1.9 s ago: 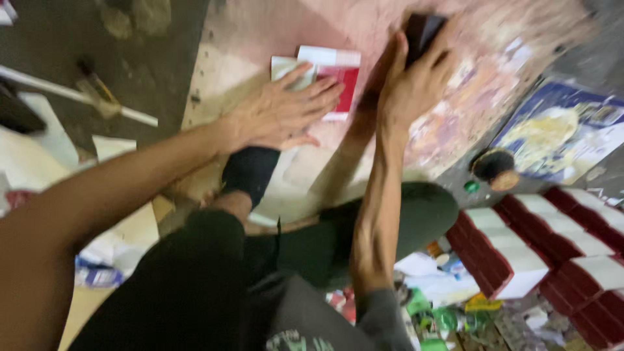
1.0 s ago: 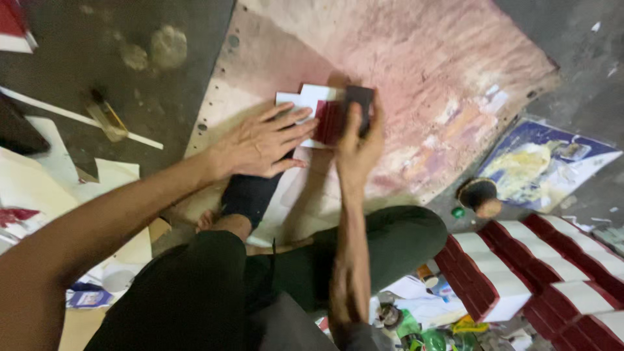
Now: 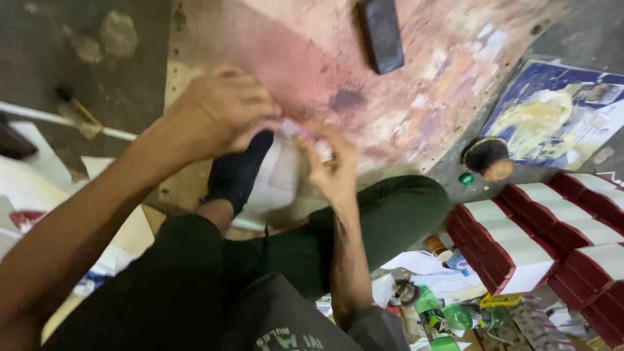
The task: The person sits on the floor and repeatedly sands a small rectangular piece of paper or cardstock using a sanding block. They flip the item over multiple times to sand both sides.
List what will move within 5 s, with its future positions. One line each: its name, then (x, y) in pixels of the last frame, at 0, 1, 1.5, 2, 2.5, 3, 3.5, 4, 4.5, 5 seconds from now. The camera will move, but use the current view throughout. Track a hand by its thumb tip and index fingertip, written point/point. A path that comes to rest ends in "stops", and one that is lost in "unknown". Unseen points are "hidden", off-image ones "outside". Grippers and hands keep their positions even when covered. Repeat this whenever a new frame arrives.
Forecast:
stack of red and white cards: (294, 129) (257, 131) (253, 131) (307, 97) (294, 92) (270, 97) (296, 94) (299, 95) (301, 92) (305, 91)
left hand: (274, 132)/(274, 116) (228, 145)/(256, 125) (227, 148)/(257, 124) (277, 115)/(295, 88) (278, 118)/(272, 87) (263, 103)/(272, 90) (301, 102)/(290, 93) (305, 101)/(290, 91) (308, 99)/(295, 88) (313, 97)/(300, 83)
right hand: (306, 136)/(317, 111) (278, 157)/(275, 89) (286, 158)/(284, 97) (333, 113)/(339, 113) (316, 113)/(318, 103) (271, 127)/(284, 104) (319, 118)/(324, 89) (425, 123)/(472, 104) (380, 41)/(398, 26) (439, 125)/(448, 109)

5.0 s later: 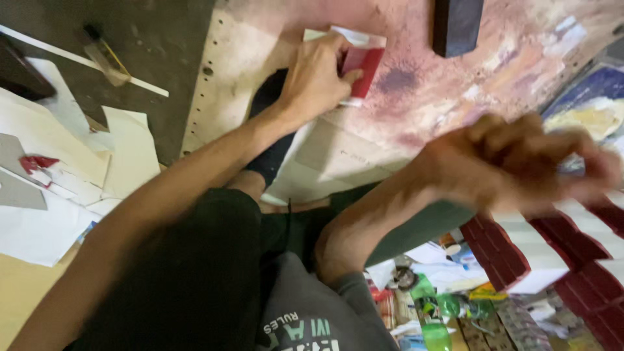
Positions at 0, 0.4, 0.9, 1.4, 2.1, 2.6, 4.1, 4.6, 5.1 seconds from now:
dark rectangular block: (456, 21) (456, 21) (456, 21) (456, 21) (400, 64) (376, 54) (463, 17) stops
stack of red and white cards: (353, 65) (352, 66) (344, 63) (341, 65) (343, 62) (334, 57) outside outside outside
left hand: (361, 73)/(348, 55) (357, 80)/(341, 54) (311, 140)/(350, 90) (318, 139)/(354, 88) (328, 123)/(347, 76) (331, 119)/(347, 72) unknown
right hand: (519, 124)/(529, 107) (348, 83)/(352, 81) (363, 96)/(385, 89) (398, 47)/(438, 46) (398, 60)/(428, 48) (373, 60)/(410, 43) outside outside outside

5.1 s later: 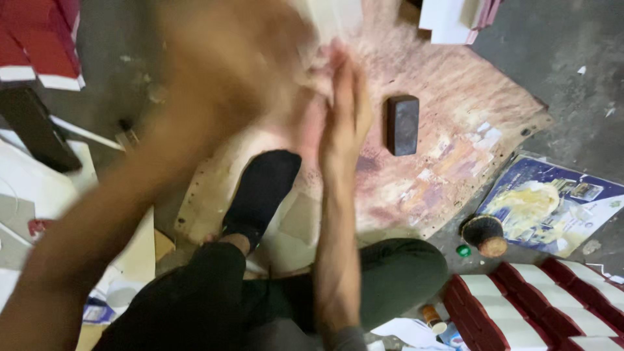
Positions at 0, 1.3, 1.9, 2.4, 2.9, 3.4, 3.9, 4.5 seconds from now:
stack of red and white cards: (333, 21) (285, 174) (317, 148) (301, 154) (314, 155) (319, 157) (316, 152) (324, 152)
left hand: (314, 105)/(319, 82) (252, 177)/(270, 167) (296, 183)/(300, 154) (289, 159)/(292, 150) (300, 195)/(325, 177) (304, 197)/(335, 175) (306, 195)/(340, 174) (311, 190)/(340, 175)
right hand: (347, 89)/(347, 69) (298, 197)/(323, 156) (332, 174)/(335, 170) (296, 177)/(310, 162) (323, 174)/(334, 154) (345, 165)/(371, 141) (381, 142)/(393, 135) (425, 145)/(412, 147)

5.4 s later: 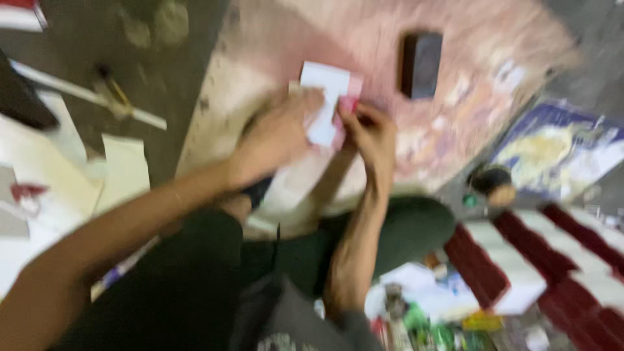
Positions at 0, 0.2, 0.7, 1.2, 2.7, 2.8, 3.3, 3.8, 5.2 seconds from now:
dark rectangular block: (421, 64) (421, 64) (421, 64) (409, 77) (421, 71) stops
stack of red and white cards: (328, 101) (310, 94) (328, 107) (325, 104) (326, 105) (330, 101) (317, 102) (345, 111) (299, 127)
left hand: (299, 159)/(320, 123) (312, 139)/(318, 90) (325, 150)/(360, 103) (326, 145)/(344, 91) (318, 120)/(320, 91) (333, 111)/(340, 83) (321, 131)/(322, 107) (323, 115)/(333, 97) (272, 144)/(293, 126)
right hand: (338, 111)/(344, 109) (335, 121)/(357, 100) (361, 118)/(429, 91) (395, 78)/(431, 68) (371, 103)/(393, 90) (359, 111)/(382, 94) (323, 124)/(338, 102) (343, 116)/(385, 101) (333, 135)/(330, 136)

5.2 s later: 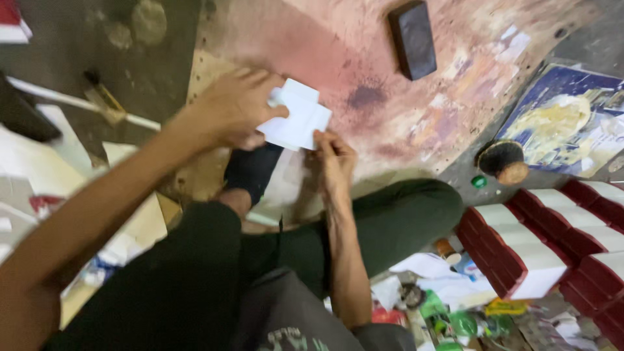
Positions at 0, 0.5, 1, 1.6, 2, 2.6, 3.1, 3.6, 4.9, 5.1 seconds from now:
stack of red and white cards: (293, 115) (317, 82) (296, 81) (317, 89) (319, 92) (319, 87) (330, 78) (328, 87) (318, 82) (320, 83)
left hand: (266, 134)/(285, 114) (297, 126)/(306, 88) (278, 93)/(274, 85) (322, 104)/(314, 93) (328, 104)/(317, 94) (332, 97)/(324, 83) (342, 91)/(329, 69) (345, 92)/(333, 67) (307, 141)/(335, 104) (307, 144)/(337, 105)
right hand: (329, 120)/(326, 121) (332, 117)/(338, 103) (286, 115)/(299, 96) (332, 123)/(338, 88) (386, 112)/(403, 85) (390, 69)/(403, 61) (419, 81)/(415, 76) (384, 86)/(375, 89) (377, 93)/(362, 99) (337, 124)/(355, 108)

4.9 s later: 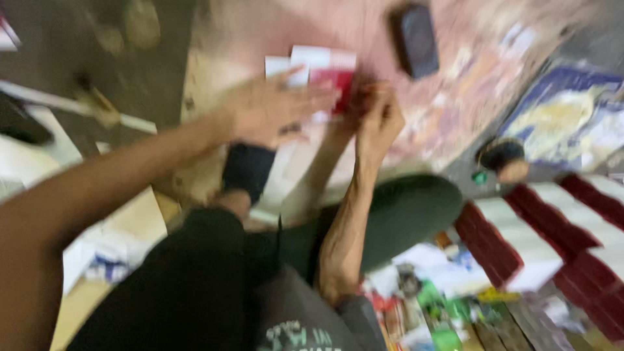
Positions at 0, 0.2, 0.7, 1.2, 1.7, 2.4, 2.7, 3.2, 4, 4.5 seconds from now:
dark rectangular block: (415, 40) (415, 40) (415, 40) (350, 85) (367, 89) (326, 91) (411, 23) (414, 36) stops
stack of red and white cards: (317, 80) (319, 81) (317, 85) (311, 79) (321, 85) (311, 80) (317, 81) (307, 117) (278, 120) (327, 91)
left hand: (307, 140)/(335, 102) (307, 143)/(337, 103) (312, 149)/(337, 104) (311, 144)/(323, 103) (312, 141)/(320, 102) (298, 122)/(299, 86) (323, 120)/(308, 69) (287, 118)/(296, 107) (249, 139)/(276, 119) (297, 110)/(313, 87)
right hand: (378, 91)/(362, 97) (337, 123)/(355, 106) (406, 61)/(449, 57) (360, 78)/(397, 65) (349, 87)/(381, 69) (333, 90)/(357, 69) (372, 78)/(393, 59) (318, 123)/(333, 101) (300, 150)/(317, 90) (343, 111)/(351, 110)

